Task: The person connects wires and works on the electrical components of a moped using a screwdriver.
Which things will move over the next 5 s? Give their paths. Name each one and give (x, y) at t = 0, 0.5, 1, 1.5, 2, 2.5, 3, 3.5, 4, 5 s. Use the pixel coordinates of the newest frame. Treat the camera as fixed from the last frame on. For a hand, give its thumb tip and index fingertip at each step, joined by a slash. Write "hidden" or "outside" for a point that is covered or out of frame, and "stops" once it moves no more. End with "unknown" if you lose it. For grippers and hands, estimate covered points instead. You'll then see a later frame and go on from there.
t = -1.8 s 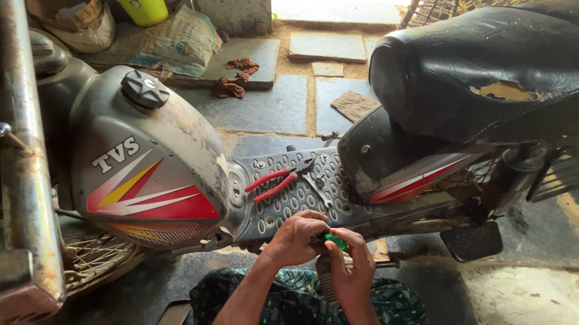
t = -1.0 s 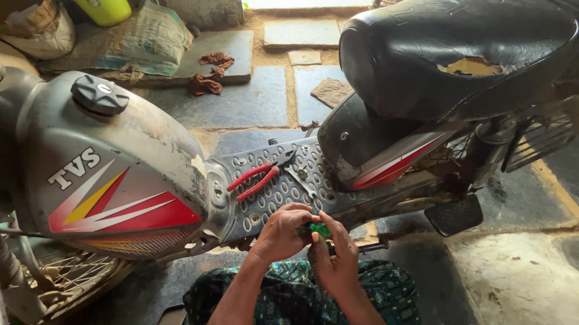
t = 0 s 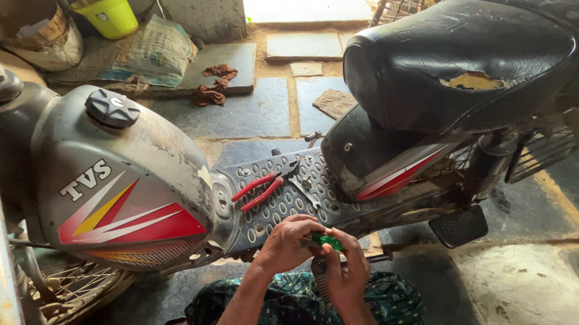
green-handled screwdriver: (328, 241) (326, 240) (327, 238) (327, 239) (326, 240) (325, 240) (326, 228) stops
right hand: (327, 244)/(334, 230) (327, 245)/(333, 227) (323, 242)/(334, 226) (322, 243)/(334, 229) (319, 244)/(331, 231) (322, 244)/(329, 226) (334, 232)/(338, 210) (326, 231)/(341, 218) stops

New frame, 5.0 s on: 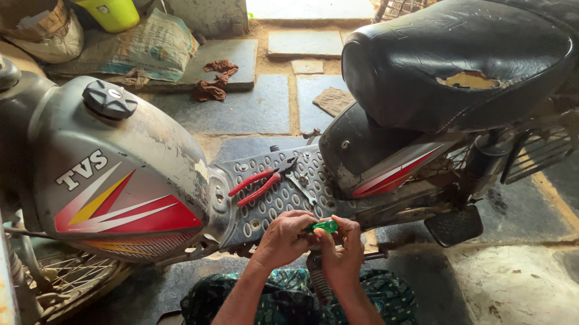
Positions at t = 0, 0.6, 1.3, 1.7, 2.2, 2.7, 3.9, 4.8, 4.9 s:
right hand: (319, 230)/(333, 217) (320, 231)/(334, 217) (331, 243)/(341, 229) outside (351, 248)/(351, 229) (308, 232)/(317, 218) (321, 238)/(324, 219) (316, 237)/(322, 222) (316, 236)/(323, 220)

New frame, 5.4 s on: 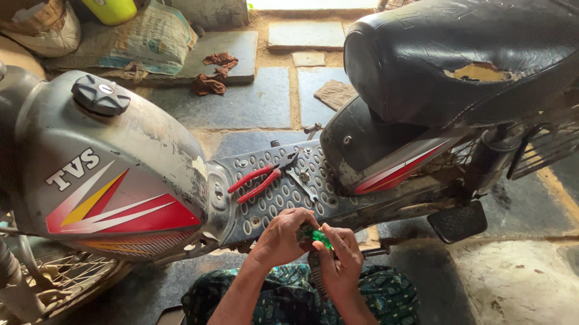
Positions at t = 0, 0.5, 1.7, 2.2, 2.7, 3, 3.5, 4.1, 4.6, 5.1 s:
small black electrical component: (305, 235) (305, 236) (301, 242) (303, 243) (305, 238) (307, 240) (305, 239) (307, 239) (309, 225) (307, 220)
left hand: (316, 243)/(312, 225) (318, 246)/(314, 228) (313, 246)/(325, 230) (312, 246)/(320, 230) (314, 249)/(315, 231) (313, 244)/(314, 232) (312, 250)/(315, 232) (317, 246)/(314, 229) (321, 232)/(316, 218) (322, 230)/(316, 214)
right hand: (315, 243)/(324, 223) (319, 244)/(328, 227) (309, 254)/(308, 242) (317, 249)/(316, 236) (307, 249)/(321, 239) (314, 255)/(322, 237) (303, 248)/(326, 238) (311, 246)/(327, 236) (315, 234)/(327, 224) (320, 235)/(326, 223)

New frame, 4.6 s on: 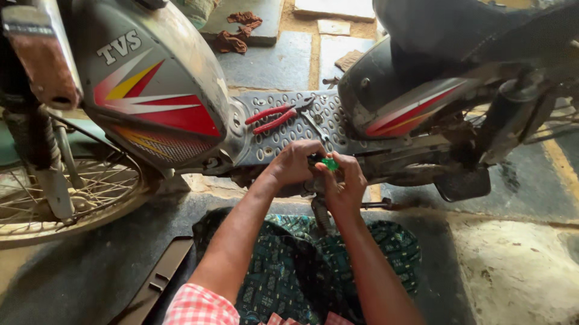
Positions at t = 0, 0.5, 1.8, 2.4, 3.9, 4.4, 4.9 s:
green-handled screwdriver: (328, 163) (330, 163) (331, 164) (322, 163) (330, 209) (330, 205) (326, 191)
left hand: (326, 170)/(322, 155) (327, 167)/(323, 152) (318, 167)/(324, 152) (309, 166)/(320, 153) (317, 198)/(331, 185) (317, 191)/(325, 178) (315, 189)/(320, 179)
right hand: (321, 164)/(333, 154) (325, 164)/(332, 152) (318, 163)/(330, 150) (331, 171)/(329, 146) (327, 215)/(336, 205) (321, 209)/(337, 197) (327, 210)/(333, 197)

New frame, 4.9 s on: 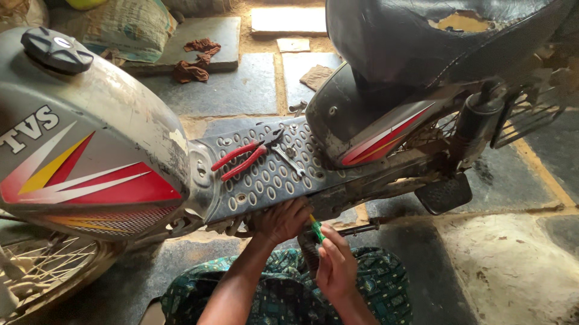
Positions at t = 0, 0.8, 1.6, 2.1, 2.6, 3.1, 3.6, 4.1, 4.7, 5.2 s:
right hand: (321, 249)/(326, 237) (322, 257)/(326, 244) (318, 248)/(325, 237) (319, 249)/(327, 238) (320, 255)/(331, 243) (320, 263)/(325, 245) (322, 258)/(323, 244) (326, 252)/(325, 240) (311, 250)/(328, 239) (321, 252)/(330, 241)

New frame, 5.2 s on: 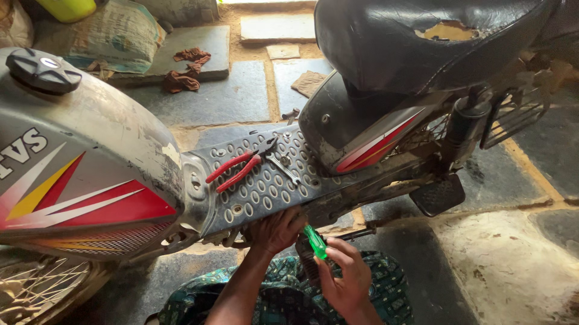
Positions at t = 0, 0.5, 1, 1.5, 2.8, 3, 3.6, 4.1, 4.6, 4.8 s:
green-handled screwdriver: (315, 241) (314, 244) (313, 242) (312, 250) (307, 246) (306, 246) (309, 248) (316, 247) (304, 244) (308, 252)
left hand: (299, 226)/(303, 218) (302, 229)/(305, 216) (301, 229)/(304, 217) (297, 228)/(302, 219) (290, 238)/(297, 225) (290, 237)/(298, 227) (296, 242)/(302, 218) (300, 241)/(308, 217) (301, 244)/(307, 225) (302, 239)/(305, 221)
right hand: (319, 260)/(329, 249) (315, 267)/(323, 252) (318, 271)/(317, 256) (307, 270)/(325, 257) (316, 262)/(313, 244) (304, 260)/(313, 247) (301, 253)/(315, 243) (309, 253)/(326, 241) (305, 252)/(308, 243) (298, 261)/(311, 251)

